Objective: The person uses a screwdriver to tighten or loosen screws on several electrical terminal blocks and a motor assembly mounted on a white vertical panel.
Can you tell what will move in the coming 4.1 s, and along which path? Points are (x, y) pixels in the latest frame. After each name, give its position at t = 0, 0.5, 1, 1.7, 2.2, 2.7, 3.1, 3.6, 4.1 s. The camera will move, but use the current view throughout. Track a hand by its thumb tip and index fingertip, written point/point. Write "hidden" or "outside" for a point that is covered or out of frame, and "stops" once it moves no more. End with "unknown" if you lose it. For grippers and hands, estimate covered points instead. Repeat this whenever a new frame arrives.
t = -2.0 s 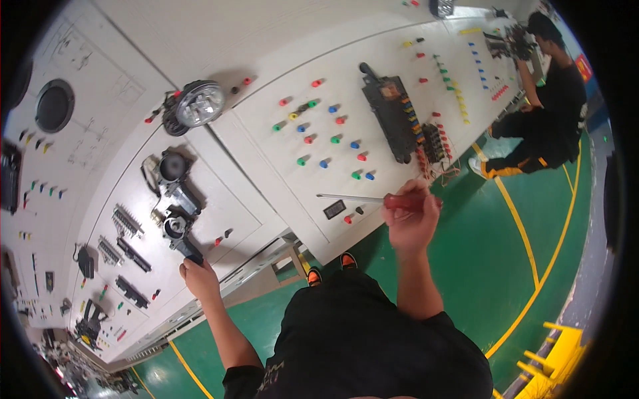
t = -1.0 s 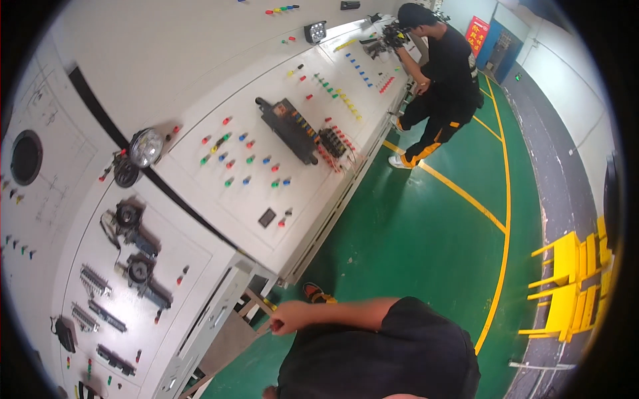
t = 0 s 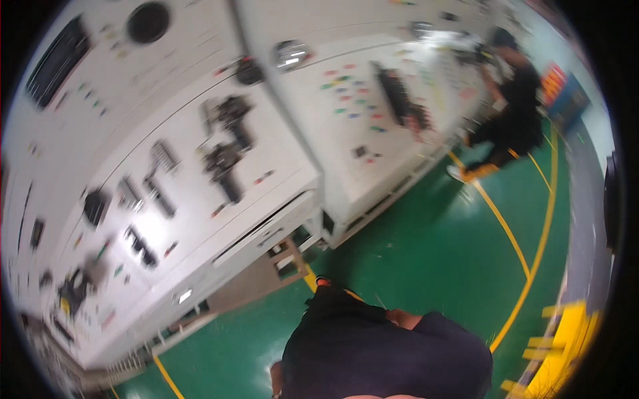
red-handled screwdriver: (331, 267) (341, 262) (265, 288) (185, 354) (146, 343) (131, 341) (124, 344) (124, 347) hidden
left hand: (288, 362)/(285, 361) (264, 340)/(268, 342) (349, 395)/(353, 394) outside outside outside outside (144, 362)/(148, 361) (86, 318)/(81, 313)
right hand: (385, 318)/(384, 313) (346, 263)/(348, 260) (270, 300)/(273, 300) (187, 358)/(189, 356) (148, 347)/(150, 344) (132, 344)/(134, 342) (126, 353)/(128, 349) (126, 350)/(123, 347) (256, 393)/(259, 392)

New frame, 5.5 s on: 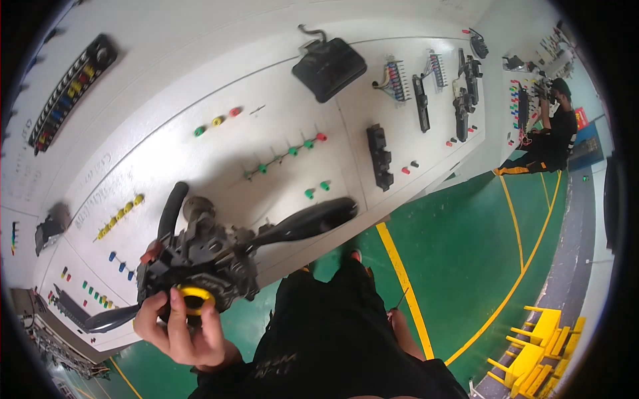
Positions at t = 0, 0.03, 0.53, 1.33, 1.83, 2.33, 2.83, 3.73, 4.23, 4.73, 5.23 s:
red-handled screwdriver: (395, 308) (397, 303) (457, 202) (434, 135) (410, 152) (399, 160) (400, 167) (395, 165) (391, 167) (401, 166) (404, 166)
black finned LED work light: (329, 68) (329, 68) (329, 68) (329, 68) (329, 68) (330, 65) (316, 74) (312, 73) (313, 74) (312, 69) (311, 51)
left hand: (199, 305)/(171, 287) (197, 305)/(170, 286) (172, 313)/(151, 300) (223, 310)/(183, 299) (339, 296)/(322, 298) (323, 40)/(302, 40) (303, 39)/(293, 50) (318, 45)/(291, 52) (319, 98)/(303, 61) (315, 95)/(306, 55) (328, 67)/(291, 32)
right hand: (386, 313)/(388, 311) (388, 308)/(389, 306) (460, 199)/(455, 202) (431, 155)/(428, 146) (400, 166)/(402, 165) (390, 164)/(394, 160) (395, 169)/(399, 163) (393, 170)/(395, 163) (390, 169)/(391, 163) (397, 168)/(399, 163) (399, 168)/(402, 163)

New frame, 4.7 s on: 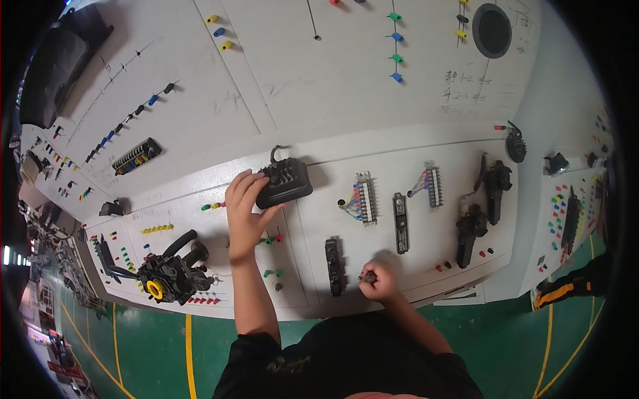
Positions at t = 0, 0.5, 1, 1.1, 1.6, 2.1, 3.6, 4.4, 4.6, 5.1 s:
red-handled screwdriver: (367, 277) (370, 278) (370, 279) (370, 280) (370, 280) (370, 283) (298, 147) stops
black finned LED work light: (283, 183) (275, 171) (277, 174) (278, 174) (278, 176) (279, 179) (278, 170) (277, 161) stops
left hand: (278, 204)/(264, 177) (277, 189)/(255, 158) (276, 187)/(265, 160) (275, 188)/(265, 161) (270, 187)/(269, 156) (269, 184)/(273, 161) (263, 172)/(269, 159) (253, 157)/(261, 156) (251, 150)/(260, 154) (250, 149)/(256, 155)
right hand: (363, 277)/(366, 274) (364, 278)/(368, 275) (362, 281)/(368, 278) (359, 281)/(368, 278) (361, 280)/(368, 277) (363, 282)/(367, 277) (311, 153)/(304, 146) (308, 147)/(311, 148) (307, 142)/(302, 142) (309, 147)/(306, 144)

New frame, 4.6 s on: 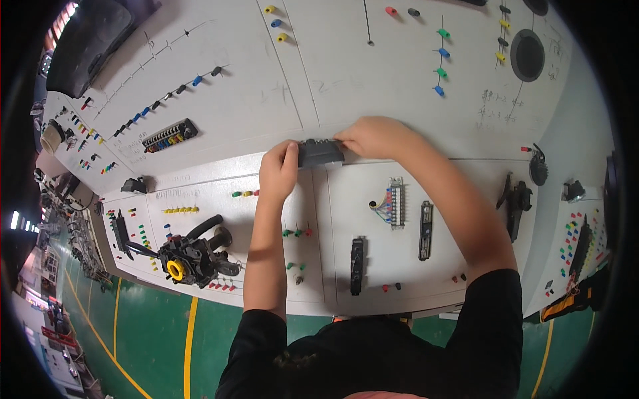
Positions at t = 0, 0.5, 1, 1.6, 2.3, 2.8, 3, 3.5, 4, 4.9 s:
red-handled screwdriver: (337, 140) (339, 144) (342, 138) (344, 145) (467, 226) (461, 265) (419, 282) (413, 299) (447, 298) (452, 260)
left hand: (291, 145)/(298, 149) (291, 143)/(295, 150) (292, 139)/(293, 149) (289, 139)/(291, 148) (280, 135)/(286, 143) (277, 142)/(287, 144) (273, 148)/(267, 141) (383, 244)/(386, 234) (360, 279)/(347, 256) (396, 292)/(394, 279)
right hand: (347, 144)/(341, 142) (349, 148)/(345, 145) (346, 142)/(342, 144) (359, 152)/(353, 144) (455, 249)/(450, 236) (451, 286)/(441, 269) (423, 302)/(411, 281) (412, 327)/(404, 300) (439, 317)/(449, 297) (480, 271)/(480, 272)

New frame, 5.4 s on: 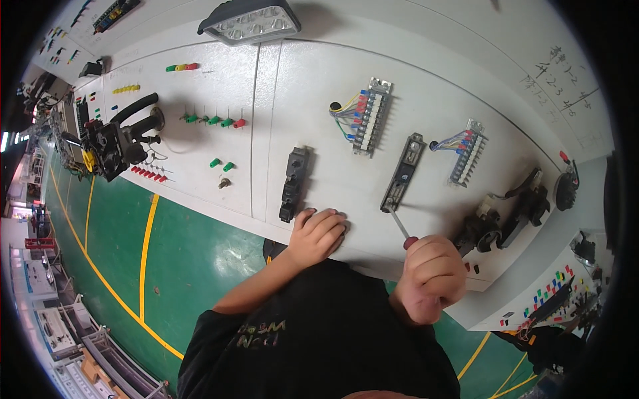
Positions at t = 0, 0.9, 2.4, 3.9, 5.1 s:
red-handled screwdriver: (409, 240) (401, 242) (385, 255) (405, 248) (422, 260)
left hand: (340, 233)/(343, 226) (339, 236)/(342, 227) (385, 300)/(407, 272) (352, 221)/(371, 183) (396, 245)/(421, 191)
right hand: (427, 292)/(424, 282) (400, 308)/(398, 290) (373, 274)/(374, 244) (408, 340)/(398, 241) (407, 335)/(416, 249)

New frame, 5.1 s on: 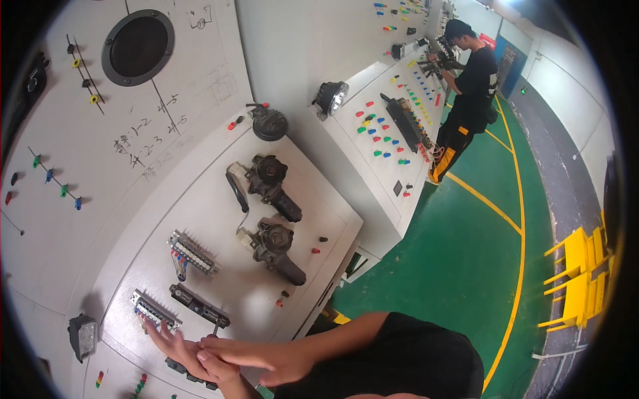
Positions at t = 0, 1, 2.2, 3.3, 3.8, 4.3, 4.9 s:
red-handled screwdriver: (211, 347) (206, 347) (240, 335) (242, 339) (250, 341) (265, 323) (256, 334)
left hand: (201, 355)/(164, 335) (215, 376)/(164, 358) (260, 341)/(247, 332) (248, 344)/(236, 340) (250, 354)/(239, 349) (264, 336)/(254, 329) (254, 343)/(247, 341)
right hand: (259, 378)/(202, 348) (267, 390)/(219, 352) (268, 352)/(251, 352) (272, 364)/(259, 348) (276, 369)/(277, 356) (290, 336)/(271, 319) (274, 348)/(262, 331)

